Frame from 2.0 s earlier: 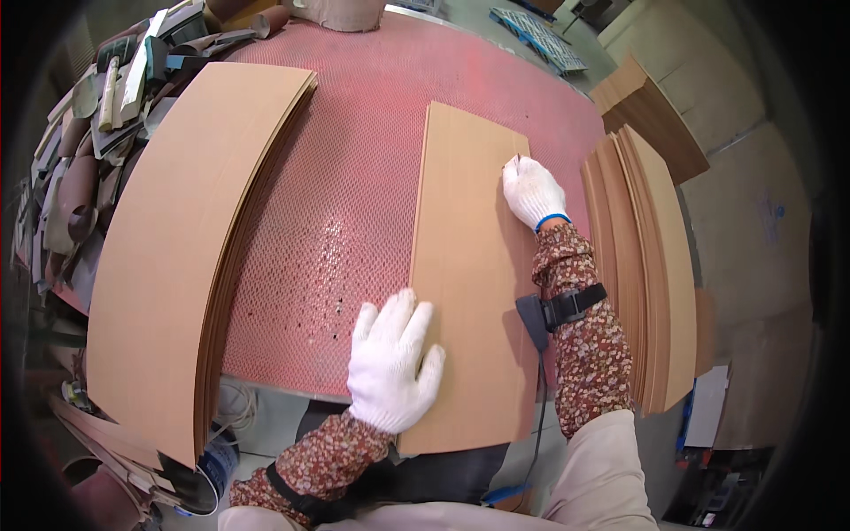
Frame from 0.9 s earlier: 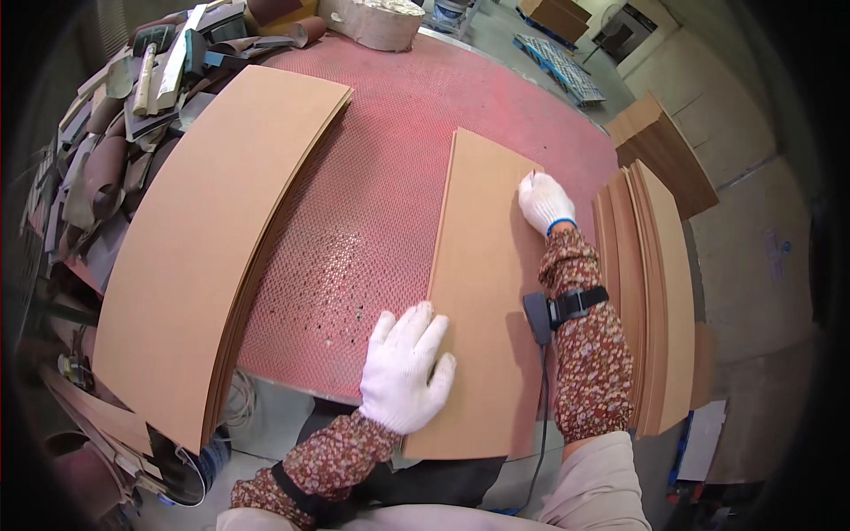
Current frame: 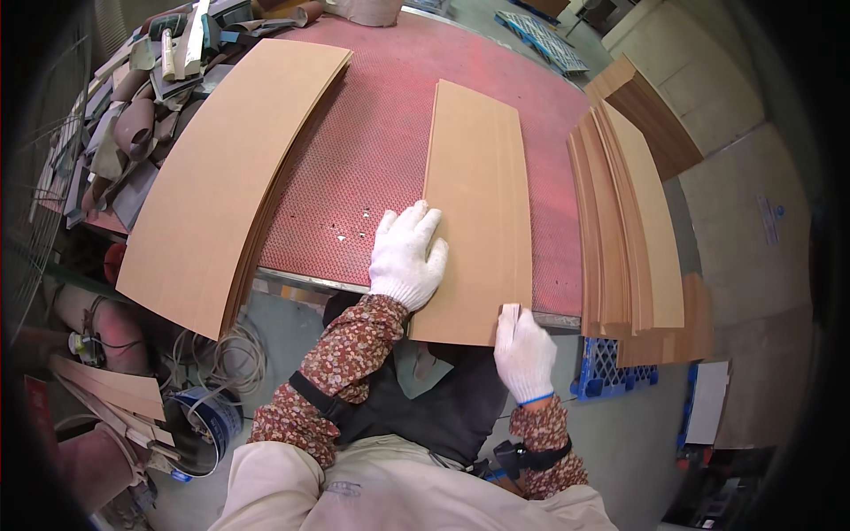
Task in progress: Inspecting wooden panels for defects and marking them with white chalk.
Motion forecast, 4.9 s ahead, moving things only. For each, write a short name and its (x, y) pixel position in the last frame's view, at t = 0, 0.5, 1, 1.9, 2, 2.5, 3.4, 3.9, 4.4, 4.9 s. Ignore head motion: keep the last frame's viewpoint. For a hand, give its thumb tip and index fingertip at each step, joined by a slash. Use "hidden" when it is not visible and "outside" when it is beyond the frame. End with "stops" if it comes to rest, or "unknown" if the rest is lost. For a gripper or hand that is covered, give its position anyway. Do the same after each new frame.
small folded piece of sandpaper: (509, 311) (488, 348) (486, 331) (501, 120) (502, 115) (502, 95) (499, 212) (497, 321) (475, 349) (478, 331)
left hand: (438, 242)/(434, 211) (439, 240)/(434, 210) (436, 245)/(432, 215) (443, 274)/(438, 228) (443, 275)/(438, 229) (444, 283)/(439, 235) (447, 250)/(440, 221) stops
right hand: (504, 313)/(511, 322) (484, 350)/(490, 360) (482, 335)/(489, 338) (495, 119)/(499, 133) (495, 116)/(499, 129) (496, 110)/(501, 113) (495, 209)/(503, 226) (487, 323)/(495, 333) (469, 351)/(476, 358) (472, 329)/(482, 344)

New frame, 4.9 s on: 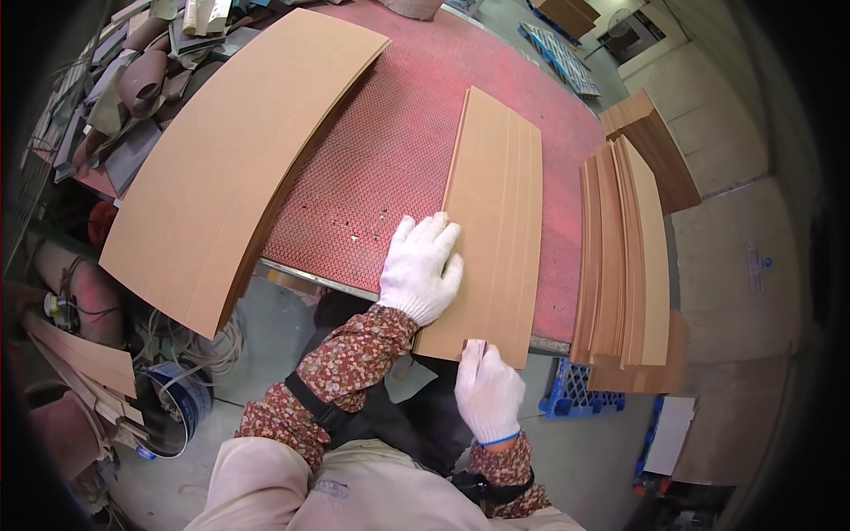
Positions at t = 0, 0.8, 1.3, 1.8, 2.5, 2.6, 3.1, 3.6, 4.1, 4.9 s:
small folded piece of sandpaper: (474, 346) (509, 143) (521, 102) (515, 112) (487, 258) (486, 283) (470, 356) (455, 357) (476, 254) (497, 103)
left hand: (453, 257)/(453, 225) (453, 276)/(452, 236) (452, 289)/(450, 247) (453, 281)/(454, 242) (451, 255)/(450, 228) (452, 252)/(453, 226) (448, 252)/(454, 229) (444, 252)/(446, 231) (441, 260)/(445, 236) (441, 287)/(443, 243)
right hand: (469, 345)/(476, 359) (502, 140)/(505, 157) (506, 110)/(508, 116) (504, 124)/(507, 129) (484, 259)/(491, 276) (481, 285)/(489, 301) (462, 357)/(468, 367) (447, 360)/(454, 363) (468, 253)/(475, 270) (489, 107)/(492, 117)

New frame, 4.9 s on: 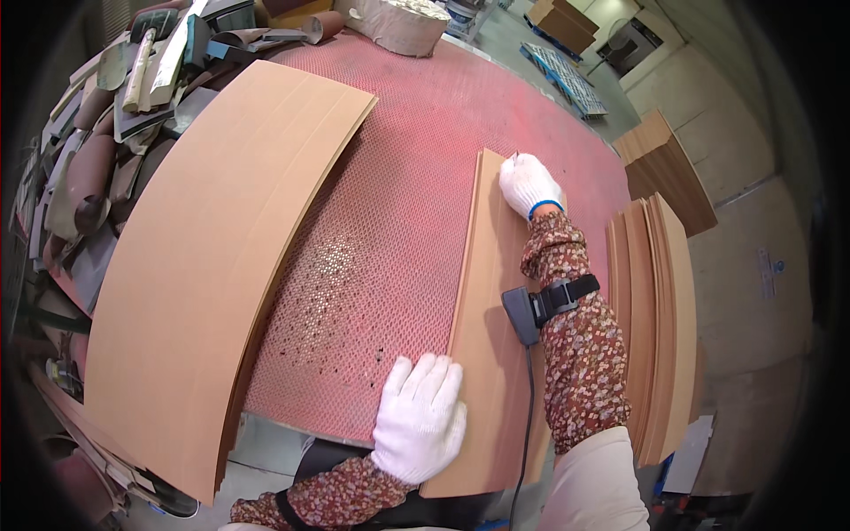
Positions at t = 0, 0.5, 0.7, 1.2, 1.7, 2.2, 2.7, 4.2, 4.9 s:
small folded piece of sandpaper: (515, 157) (513, 137) (525, 147) (513, 260) (476, 430) (475, 451) (520, 433) (274, 467) (221, 427)
thin light-brown wooden panel: (502, 316) (502, 316) (502, 316) (502, 316) (502, 316) (502, 316) (501, 314) (213, 284) (209, 245)
left hand: (453, 409)/(455, 366) (455, 412)/(456, 369) (457, 406)/(463, 366) (457, 384)/(461, 358) (455, 372)/(459, 354) (443, 368)/(447, 344) (418, 434)/(416, 403) (125, 394)/(126, 383) (99, 339)/(103, 325)
right hand: (507, 163)/(510, 172) (507, 157)/(508, 160) (511, 163)/(513, 167) (500, 265)/(505, 278) (468, 435)/(478, 445) (469, 459)/(472, 460) (516, 440)/(516, 441) (270, 481)/(275, 461) (218, 446)/(226, 414)

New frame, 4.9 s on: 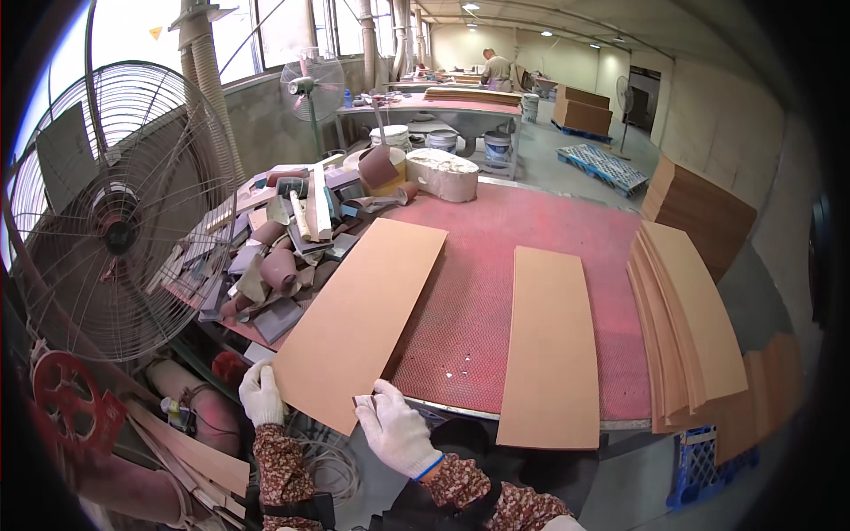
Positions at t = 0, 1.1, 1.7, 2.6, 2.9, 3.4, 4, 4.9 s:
small folded piece of sandpaper: (363, 401) (581, 458) (586, 454) (587, 282) (580, 253) (576, 248) (589, 323) (579, 456)
left hand: (264, 367)/(266, 362) (492, 380)/(488, 363) (522, 385)/(514, 360) (522, 406)/(521, 374) (525, 416)/(523, 381) (520, 417)/(520, 385) (521, 393)/(519, 371) (520, 383)/(519, 362)
right hand: (359, 408)/(367, 397) (578, 454)/(580, 457) (583, 453)/(590, 464) (578, 288)/(586, 296) (575, 258)/(580, 263) (571, 256)/(574, 259) (584, 325)/(589, 334) (575, 456)/(581, 467)

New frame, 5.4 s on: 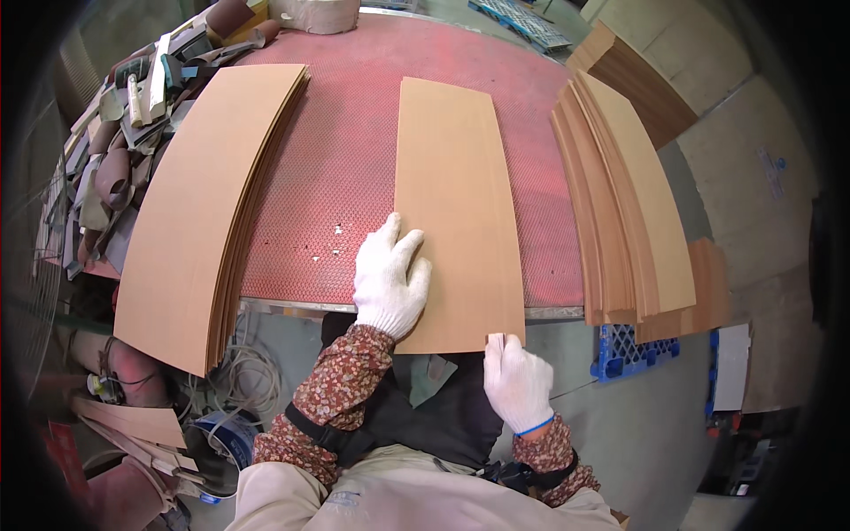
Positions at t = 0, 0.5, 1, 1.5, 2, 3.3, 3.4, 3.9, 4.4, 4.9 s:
small folded piece of sandpaper: (495, 341) (495, 191) (487, 105) (503, 84) (483, 122) (483, 351) (483, 350) (485, 261) (477, 124) (470, 78)
left hand: (420, 263)/(412, 235) (425, 275)/(417, 242) (432, 295)/(424, 252) (446, 301)/(440, 261) (429, 285)/(422, 250) (425, 257)/(421, 232) (424, 257)/(421, 232) (427, 267)/(422, 240) (435, 285)/(426, 246) (439, 298)/(431, 258)
right hand: (488, 342)/(499, 350) (486, 195)/(496, 207) (479, 107)/(488, 117) (494, 95)/(501, 98) (475, 123)/(484, 136) (475, 352)/(486, 362) (476, 352)/(486, 363) (474, 264)/(488, 277) (467, 125)/(476, 138) (464, 85)/(472, 92)

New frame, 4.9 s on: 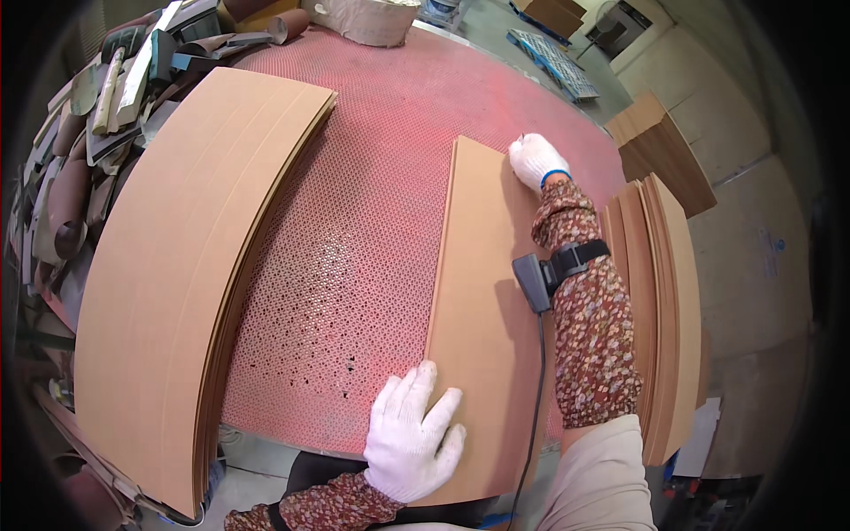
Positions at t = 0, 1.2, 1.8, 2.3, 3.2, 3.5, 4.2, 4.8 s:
small folded piece of sandpaper: (521, 138) (494, 437) (469, 474) (466, 471) (505, 186) (508, 141) (520, 175) (482, 426)
left hand: (456, 430)/(456, 392) (451, 388)/(450, 359) (449, 380)/(448, 354) (450, 386)/(450, 359) (452, 418)/(453, 381) (453, 428)/(455, 390) (452, 414)/(456, 381) (451, 387)/(454, 362)
right hand: (513, 146)/(518, 154) (486, 442)/(496, 449) (458, 480)/(470, 485) (459, 475)/(469, 486) (500, 191)/(505, 200) (499, 147)/(505, 156) (500, 183)/(504, 193) (472, 433)/(484, 439)

